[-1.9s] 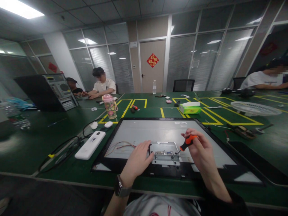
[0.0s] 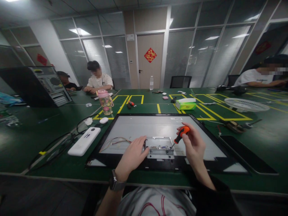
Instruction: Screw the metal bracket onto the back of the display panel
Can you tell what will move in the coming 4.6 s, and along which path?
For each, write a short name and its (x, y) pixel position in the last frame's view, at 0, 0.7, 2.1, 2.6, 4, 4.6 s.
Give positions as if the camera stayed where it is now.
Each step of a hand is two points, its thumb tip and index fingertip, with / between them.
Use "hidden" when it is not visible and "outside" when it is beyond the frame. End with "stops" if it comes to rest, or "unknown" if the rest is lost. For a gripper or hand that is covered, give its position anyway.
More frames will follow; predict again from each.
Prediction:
orange and black screwdriver: (180, 137) (166, 137) (152, 138) (156, 135) stops
right hand: (176, 138)/(175, 129) (162, 138)/(165, 129) (142, 139)/(138, 133) (151, 129)/(144, 126) (150, 130)/(145, 129) (151, 129)/(146, 130)

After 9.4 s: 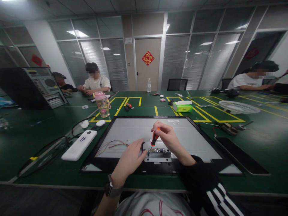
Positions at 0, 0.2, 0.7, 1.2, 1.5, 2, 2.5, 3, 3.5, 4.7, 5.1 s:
right hand: (147, 135)/(146, 136) (149, 131)/(145, 132) (149, 130)/(143, 129) (146, 135)/(147, 133) (149, 129)/(143, 129) (147, 132)/(145, 131) (149, 132)/(144, 131) (149, 132)/(145, 132) (148, 134)/(145, 135) (147, 134)/(143, 133) (146, 137)/(144, 134)

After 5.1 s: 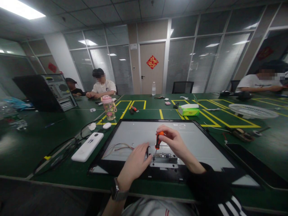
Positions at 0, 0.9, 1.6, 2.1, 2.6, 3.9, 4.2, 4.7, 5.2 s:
right hand: (152, 141)/(150, 138) (155, 134)/(147, 131) (150, 139)/(147, 135) (151, 138)/(151, 138) (153, 137)/(148, 135) (157, 134)/(152, 137) (156, 135)/(150, 136) (155, 137)/(151, 139) (155, 138)/(150, 138)

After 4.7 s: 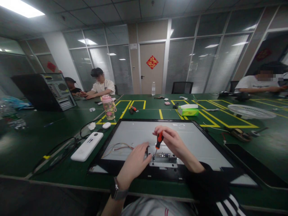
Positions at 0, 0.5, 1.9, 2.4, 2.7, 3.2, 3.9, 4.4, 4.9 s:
right hand: (155, 137)/(151, 138) (154, 138)/(150, 138) (154, 137)/(149, 138) (155, 136)/(149, 138) (155, 139)/(150, 138) (154, 139)/(152, 139) (155, 136)/(148, 137) (154, 136)/(146, 130) (153, 138)/(149, 132)

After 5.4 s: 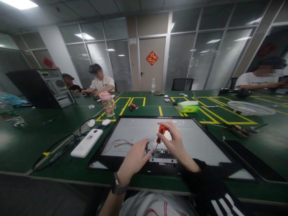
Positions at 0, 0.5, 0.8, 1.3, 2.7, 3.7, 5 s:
orange and black screwdriver: (159, 137) (177, 131) (177, 134) (174, 136) (177, 137) stops
right hand: (151, 137)/(150, 128) (169, 127)/(175, 119) (167, 131)/(172, 124) (164, 134)/(168, 127) (168, 132)/(167, 129) (179, 133)/(174, 130) (179, 134)/(174, 129)

